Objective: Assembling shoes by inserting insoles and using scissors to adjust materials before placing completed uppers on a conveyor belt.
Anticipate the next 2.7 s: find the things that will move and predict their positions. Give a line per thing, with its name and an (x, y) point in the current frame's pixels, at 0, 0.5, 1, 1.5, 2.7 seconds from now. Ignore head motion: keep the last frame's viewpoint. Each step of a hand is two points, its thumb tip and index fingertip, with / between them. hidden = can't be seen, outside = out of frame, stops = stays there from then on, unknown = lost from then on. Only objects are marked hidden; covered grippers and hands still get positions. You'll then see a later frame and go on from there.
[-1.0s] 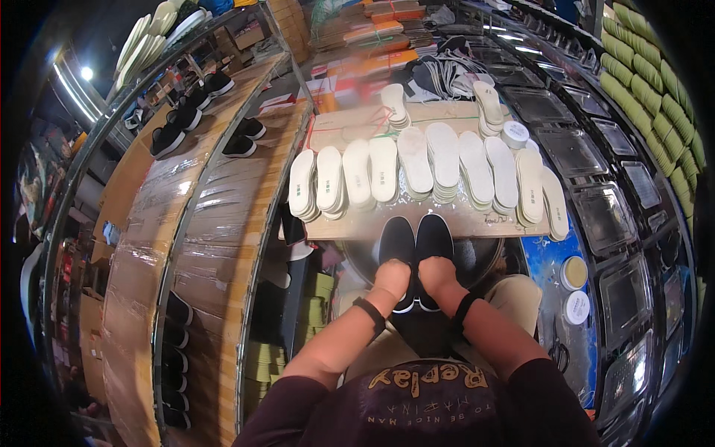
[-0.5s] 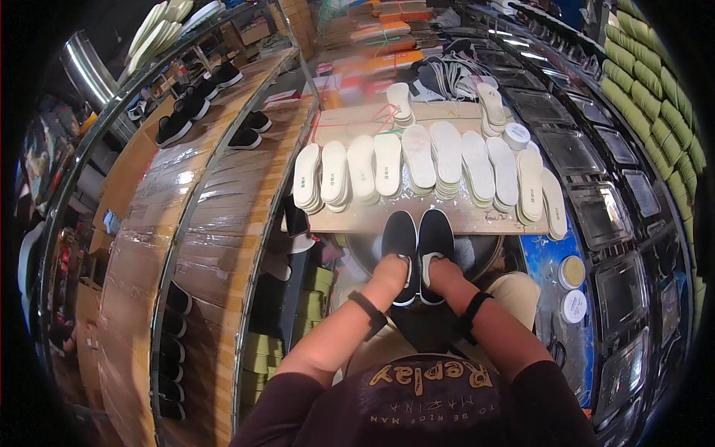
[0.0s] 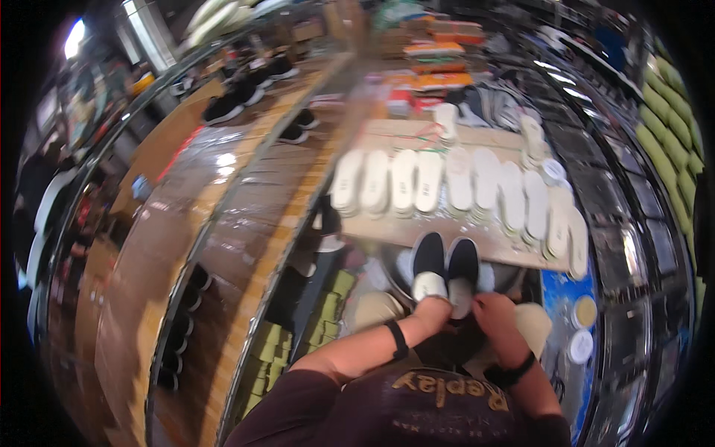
pair of black slip-on shoes: (445, 272) (156, 236) (96, 336) (96, 353) hidden
left hand: (451, 334)/(440, 318) (227, 275)/(195, 261) (99, 345)/(92, 346) (264, 234)/(262, 229) (397, 297)/(401, 288)
right hand: (475, 303)/(477, 302) (484, 307)/(487, 305) (477, 303)/(481, 299) (511, 315)/(513, 314) unknown

